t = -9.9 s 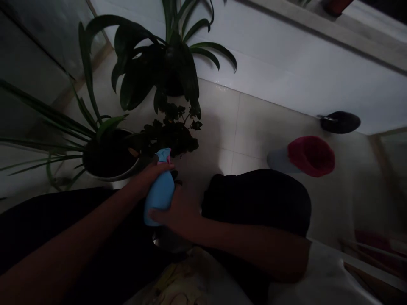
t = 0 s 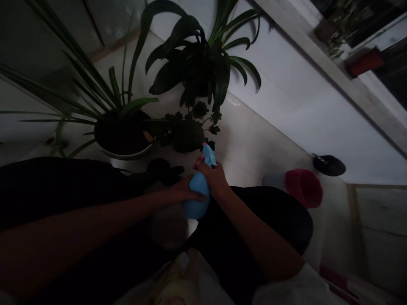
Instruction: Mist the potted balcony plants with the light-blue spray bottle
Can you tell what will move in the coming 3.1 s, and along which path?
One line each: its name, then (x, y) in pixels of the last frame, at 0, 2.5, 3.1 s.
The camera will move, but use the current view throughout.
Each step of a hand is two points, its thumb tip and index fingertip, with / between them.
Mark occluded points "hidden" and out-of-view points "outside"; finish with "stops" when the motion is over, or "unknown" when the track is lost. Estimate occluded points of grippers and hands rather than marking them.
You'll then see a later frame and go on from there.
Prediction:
light-blue spray bottle: (199, 187) (196, 176) (206, 174)
left hand: (206, 200)/(206, 184) (200, 206)/(203, 194) (211, 207)/(209, 200)
right hand: (196, 161)/(198, 163) (191, 159)/(193, 153) (197, 158)/(202, 155)

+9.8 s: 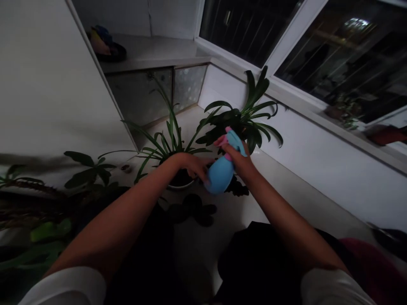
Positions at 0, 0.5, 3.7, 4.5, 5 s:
light-blue spray bottle: (222, 168) (276, 195) (234, 239) (221, 253) (215, 251)
left hand: (208, 187)/(217, 163) (278, 209)/(261, 189) (239, 242)/(241, 248) (226, 263)/(230, 263) (219, 258)/(223, 265)
right hand: (221, 145)/(219, 142) (302, 161)/(277, 151) (216, 209)/(213, 206) (204, 226)/(199, 213) (196, 223)/(198, 224)

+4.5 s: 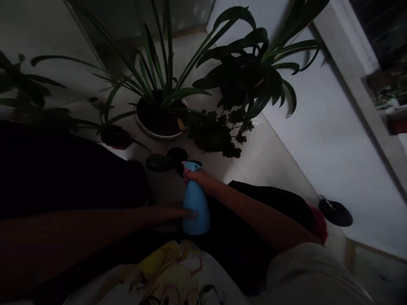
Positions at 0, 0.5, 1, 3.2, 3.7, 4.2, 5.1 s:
light-blue spray bottle: (195, 203) (190, 201) (194, 203) (183, 199) (183, 195) (183, 195) (178, 197)
right hand: (182, 177)/(180, 165) (175, 174)/(177, 175) (181, 177)/(182, 177) (174, 215)/(180, 202) (175, 208)/(183, 193) (175, 208)/(184, 195) (173, 210)/(180, 198)

